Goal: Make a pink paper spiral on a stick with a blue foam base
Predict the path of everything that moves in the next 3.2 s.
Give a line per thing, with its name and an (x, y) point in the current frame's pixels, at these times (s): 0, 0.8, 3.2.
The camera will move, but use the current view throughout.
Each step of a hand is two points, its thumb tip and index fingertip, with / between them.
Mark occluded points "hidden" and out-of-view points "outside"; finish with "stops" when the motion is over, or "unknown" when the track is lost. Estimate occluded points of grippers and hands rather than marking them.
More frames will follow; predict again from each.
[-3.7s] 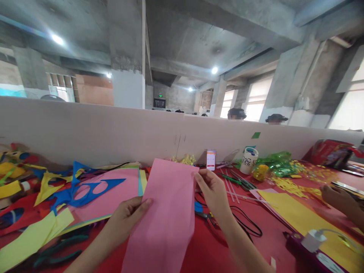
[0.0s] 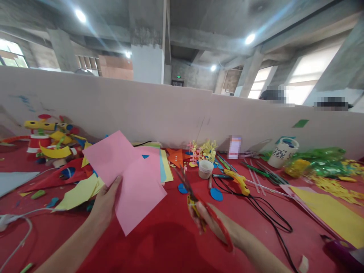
pink paper sheet: (126, 180) (127, 181) (135, 181)
scissors with red and yellow handles: (199, 208) (185, 228) hidden
right hand: (196, 202)/(195, 224) (182, 220)/(192, 254) unknown

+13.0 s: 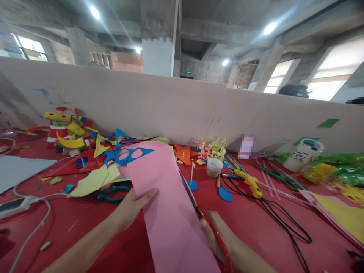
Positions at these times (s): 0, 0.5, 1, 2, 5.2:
pink paper sheet: (168, 211) (170, 212) (170, 212) (169, 214) (175, 224)
left hand: (158, 189)/(160, 182) (159, 193)/(162, 182) (159, 193)/(163, 185) (160, 195)/(164, 191) (162, 197)/(168, 192)
right hand: (200, 219)/(198, 234) (199, 215)/(194, 224) (198, 215)/(195, 224) (200, 218)/(192, 228) (198, 218)/(195, 229)

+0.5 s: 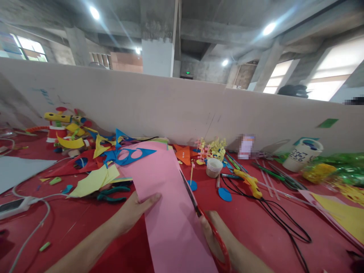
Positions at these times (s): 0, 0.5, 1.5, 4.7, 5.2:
pink paper sheet: (169, 212) (169, 212) (168, 214) (174, 224) (171, 226)
left hand: (159, 194)/(162, 182) (159, 193)/(163, 185) (160, 196)/(164, 191) stops

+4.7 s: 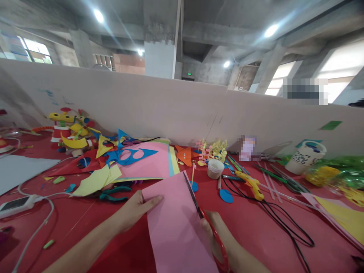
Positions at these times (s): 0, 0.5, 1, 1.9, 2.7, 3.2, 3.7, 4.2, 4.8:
pink paper sheet: (176, 224) (174, 226) (170, 227) (129, 222) (135, 209) stops
scissors with red and yellow handles: (204, 217) (201, 216) (198, 218) (197, 223) (243, 211) (262, 206) stops
thin pink paper strip: hidden hidden (186, 188) (186, 188) (184, 212) (192, 213) (189, 220) (195, 212) (225, 223)
left hand: (163, 197)/(170, 193) (162, 197)/(168, 191) (158, 195)/(162, 196) (137, 177)/(140, 170) (156, 206)/(155, 208) (169, 213)/(171, 217) (173, 214)/(174, 214) (170, 206)/(172, 206) (209, 214)/(208, 210)
right hand: (199, 218)/(196, 230) (195, 218)/(197, 231) (194, 218)/(194, 235) (188, 241)/(195, 233) unknown

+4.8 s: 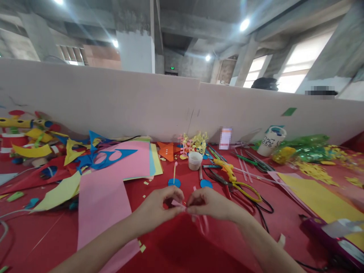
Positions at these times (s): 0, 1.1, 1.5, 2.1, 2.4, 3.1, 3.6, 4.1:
thin pink paper strip: (196, 212) (212, 210) (210, 212) (210, 213) (210, 213) (208, 221) (204, 222) (204, 222)
pink-tipped stick on blue foam base: (174, 178) (177, 187) (176, 187) (177, 185) (177, 186) (175, 187) (175, 186) (175, 184)
left hand: (183, 207)/(182, 203) (180, 180)/(180, 178) (178, 179)/(178, 179) (177, 178)/(179, 178) (178, 179)/(180, 180) (178, 179)/(177, 179) (177, 178)/(175, 178) (175, 176)/(176, 176)
right hand: (187, 212)/(187, 213) (192, 182)/(189, 183) (191, 183)/(189, 184) (191, 184)/(189, 185) (191, 184)/(189, 185) (190, 191)/(190, 193) (200, 182)/(200, 184) (212, 174)/(212, 179)

